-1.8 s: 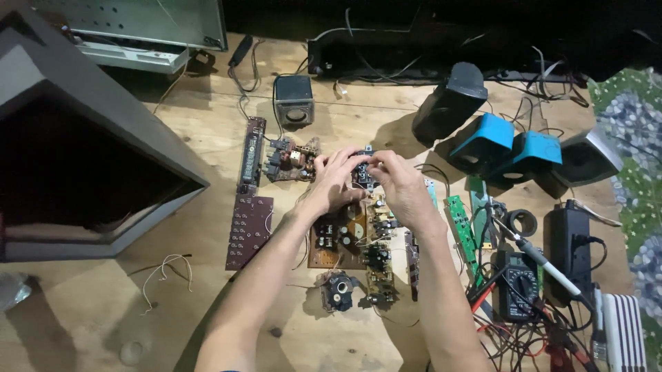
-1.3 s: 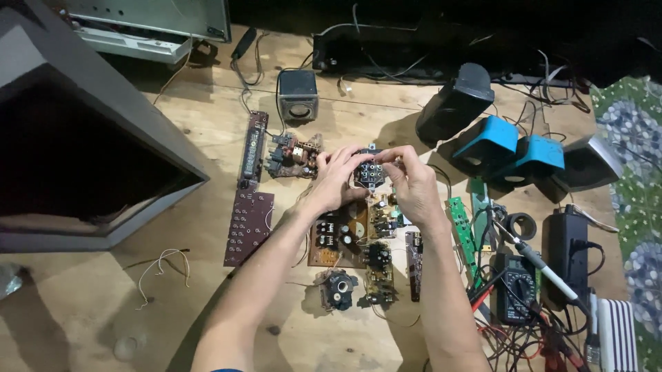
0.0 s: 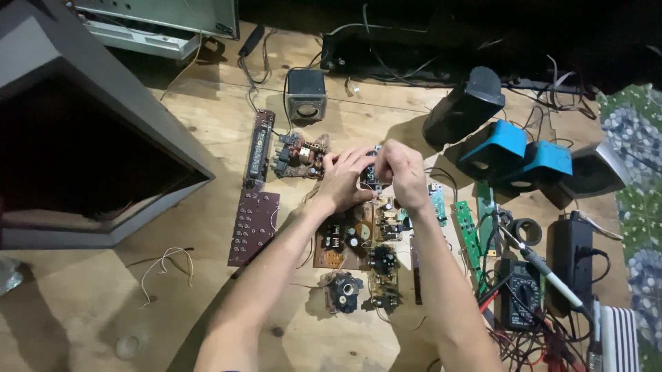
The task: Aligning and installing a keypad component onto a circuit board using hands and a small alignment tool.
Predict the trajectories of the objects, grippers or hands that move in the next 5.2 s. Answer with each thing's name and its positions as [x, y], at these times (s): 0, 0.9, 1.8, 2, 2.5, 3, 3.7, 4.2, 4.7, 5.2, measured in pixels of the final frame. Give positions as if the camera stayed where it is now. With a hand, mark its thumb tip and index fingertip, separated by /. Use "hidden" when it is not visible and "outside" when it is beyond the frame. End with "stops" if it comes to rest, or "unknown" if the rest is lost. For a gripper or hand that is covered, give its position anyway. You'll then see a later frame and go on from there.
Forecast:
right hand: [385, 145]/[380, 181] [401, 145]/[390, 139] [399, 152]/[387, 150] [390, 165]/[378, 155] [390, 157]/[399, 159] [382, 178]/[376, 176] [388, 169]/[394, 156] [389, 185]/[376, 173] [390, 187]/[375, 180] [384, 178]/[389, 170]

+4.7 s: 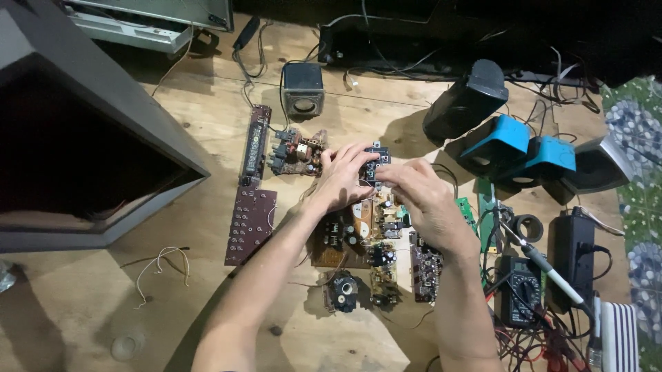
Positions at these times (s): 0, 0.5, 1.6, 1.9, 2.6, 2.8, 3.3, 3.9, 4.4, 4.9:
right hand: [390, 187]/[375, 179] [383, 176]/[389, 168] [386, 167]/[396, 156] [389, 174]/[382, 162] [384, 171]/[378, 158] [387, 175]/[380, 164] [386, 161]/[393, 159] [385, 172]/[384, 169] [390, 166]/[388, 158] [393, 171]/[386, 165]

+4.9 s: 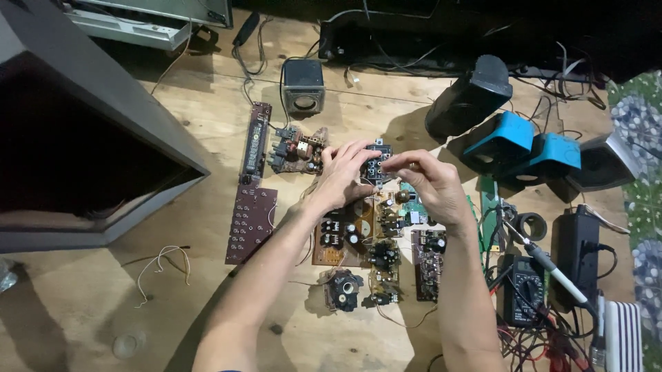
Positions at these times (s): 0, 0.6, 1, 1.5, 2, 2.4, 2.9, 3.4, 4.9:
small clear-handled screwdriver: [394, 176] [392, 174] [392, 172] [399, 172] [396, 173] [390, 177] [397, 169] [406, 174] [404, 131]
right hand: [394, 170]/[387, 163] [385, 169]/[383, 166] [390, 158]/[391, 158] [402, 161]/[399, 160] [394, 163]/[391, 161] [387, 172]/[380, 167] [395, 157]/[395, 158] [413, 152]/[412, 149] [412, 118]/[413, 117]

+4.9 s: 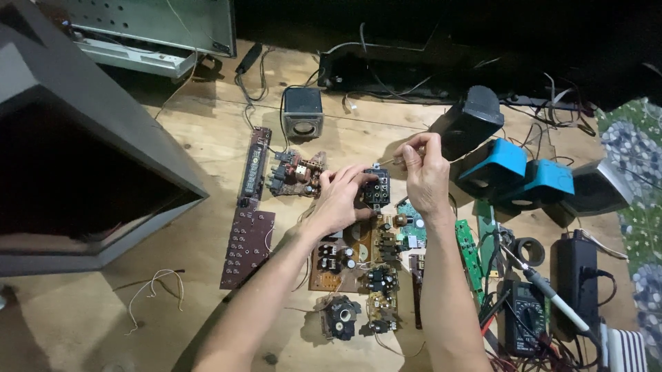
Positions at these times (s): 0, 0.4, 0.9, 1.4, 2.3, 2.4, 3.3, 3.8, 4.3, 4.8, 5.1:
small clear-handled screwdriver: [399, 157] [395, 156] [391, 156] [379, 155] [381, 155] [381, 154] [382, 155] [380, 157] [382, 154] [381, 154] [386, 148]
right hand: [407, 145]/[408, 144] [399, 148]/[401, 140] [401, 135]/[391, 141] [398, 108]/[386, 149] [390, 114]/[380, 114] [382, 119]/[373, 119] [399, 106]/[387, 116] [378, 122]/[395, 136] [384, 124]/[399, 135] [378, 138]/[385, 138] [384, 124]/[399, 127]

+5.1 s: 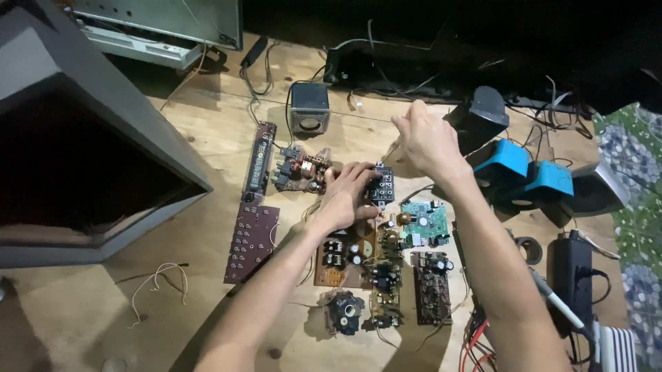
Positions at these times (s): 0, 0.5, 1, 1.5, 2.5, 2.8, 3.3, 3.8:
right hand: [393, 121]/[407, 125] [380, 140]/[384, 138] [386, 135]/[395, 133] [383, 138]/[375, 126] [379, 134]/[375, 112] [389, 127]/[392, 121] [384, 132]/[381, 122] [402, 116]/[402, 120]

